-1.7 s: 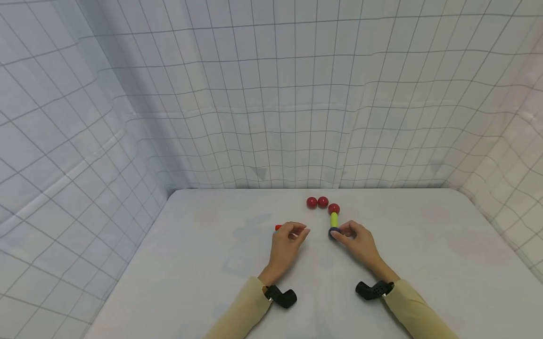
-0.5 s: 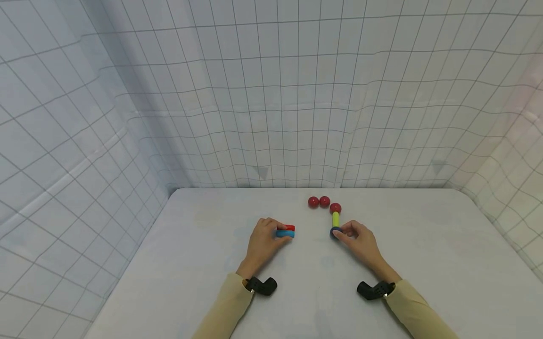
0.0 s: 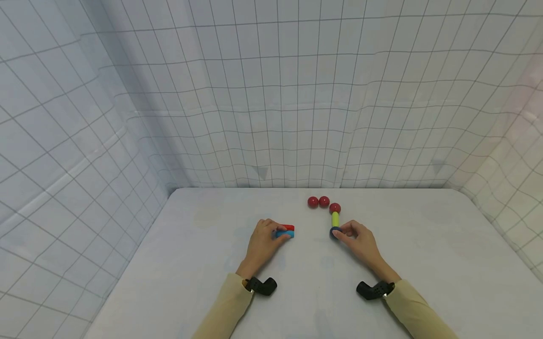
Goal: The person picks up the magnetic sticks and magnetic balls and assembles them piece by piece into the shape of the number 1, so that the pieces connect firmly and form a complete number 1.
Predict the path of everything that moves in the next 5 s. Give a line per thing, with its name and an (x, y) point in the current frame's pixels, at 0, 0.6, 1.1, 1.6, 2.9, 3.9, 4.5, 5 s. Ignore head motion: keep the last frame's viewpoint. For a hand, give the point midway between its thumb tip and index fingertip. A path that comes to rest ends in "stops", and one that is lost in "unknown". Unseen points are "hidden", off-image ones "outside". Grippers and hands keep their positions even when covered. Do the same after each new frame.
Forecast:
blue magnetic stick: (285, 234) (286, 234) (290, 238) (297, 246) (322, 249) (330, 250) stops
left hand: (279, 234) (280, 234) (284, 238) (292, 247) (315, 249) (323, 248) stops

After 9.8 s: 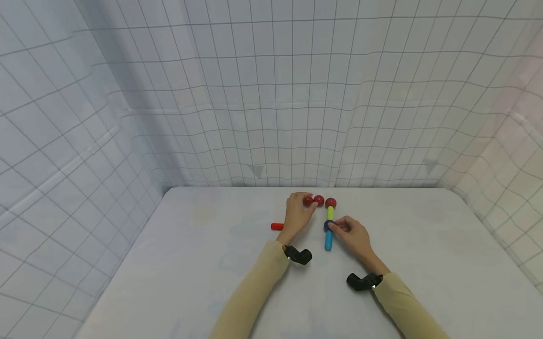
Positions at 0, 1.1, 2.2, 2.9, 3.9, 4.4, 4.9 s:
red magnetic ball: (307, 201) (308, 201) (311, 209) (313, 218) (313, 234) (317, 241) (319, 245)
left hand: (305, 199) (303, 199) (306, 208) (308, 218) (308, 233) (310, 240) (312, 245)

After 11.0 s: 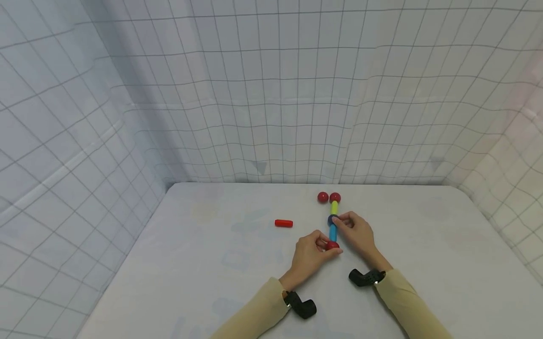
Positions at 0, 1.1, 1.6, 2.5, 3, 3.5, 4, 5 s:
left hand: (326, 246) (326, 240) (326, 240) (297, 226) (282, 222) (280, 223) (279, 224) (281, 228)

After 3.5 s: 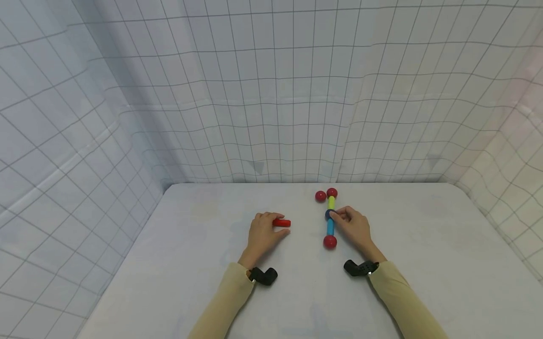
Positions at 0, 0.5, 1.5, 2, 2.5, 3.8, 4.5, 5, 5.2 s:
red magnetic stick: (282, 223) (282, 224) (286, 227) (294, 231) (302, 236) (314, 251) (317, 254) (320, 257) (322, 258)
left hand: (278, 223) (276, 223) (279, 228) (287, 232) (294, 237) (306, 251) (310, 254) (312, 256) (314, 257)

